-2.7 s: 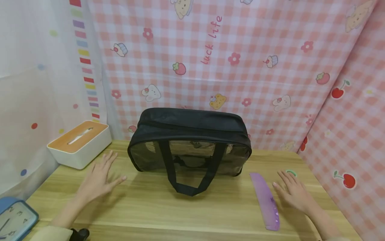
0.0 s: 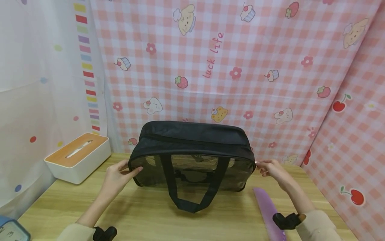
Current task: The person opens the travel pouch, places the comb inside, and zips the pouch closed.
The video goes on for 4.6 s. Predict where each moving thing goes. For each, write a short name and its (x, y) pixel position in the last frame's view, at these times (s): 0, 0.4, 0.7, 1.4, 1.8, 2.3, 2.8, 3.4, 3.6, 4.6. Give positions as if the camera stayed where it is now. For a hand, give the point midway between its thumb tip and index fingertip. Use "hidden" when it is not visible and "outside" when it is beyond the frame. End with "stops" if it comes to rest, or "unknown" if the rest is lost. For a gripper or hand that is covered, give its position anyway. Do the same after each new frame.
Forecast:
right hand: (251, 162) (255, 156) (255, 152) (252, 145) (249, 140) (242, 137) (233, 136) (222, 133) (216, 132) (184, 133)

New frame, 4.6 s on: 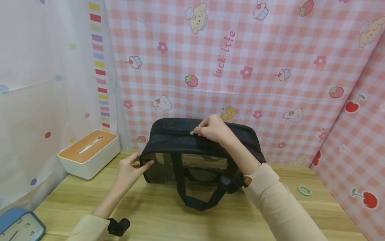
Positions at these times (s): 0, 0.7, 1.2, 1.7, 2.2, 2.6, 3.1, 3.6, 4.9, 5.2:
purple comb: (281, 216) (281, 216) (281, 216) (281, 216) (281, 216) (281, 216) (282, 215) (282, 196) (246, 128) (243, 137)
left hand: (153, 158) (153, 158) (153, 158) (152, 158) (147, 144) (192, 138) (204, 137) stops
right hand: (194, 131) (175, 132) (161, 134) (192, 130) unknown

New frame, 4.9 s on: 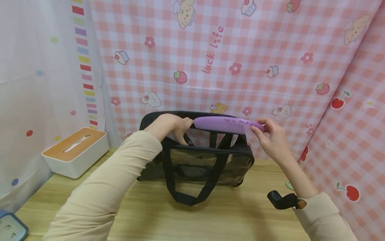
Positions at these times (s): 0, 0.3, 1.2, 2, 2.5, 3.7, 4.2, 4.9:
purple comb: (229, 125) (226, 134) (196, 161) (197, 177) stops
left hand: (191, 132) (192, 132) (192, 132) (193, 131) (160, 132) (136, 152) stops
right hand: (249, 127) (243, 130) (211, 146) (208, 135) (181, 135) (159, 131) (173, 130) (186, 130)

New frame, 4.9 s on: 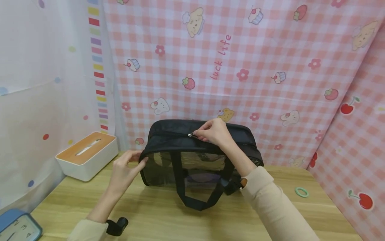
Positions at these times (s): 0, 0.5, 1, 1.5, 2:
right hand: (194, 134) (210, 132) (230, 131) (249, 135) (259, 141)

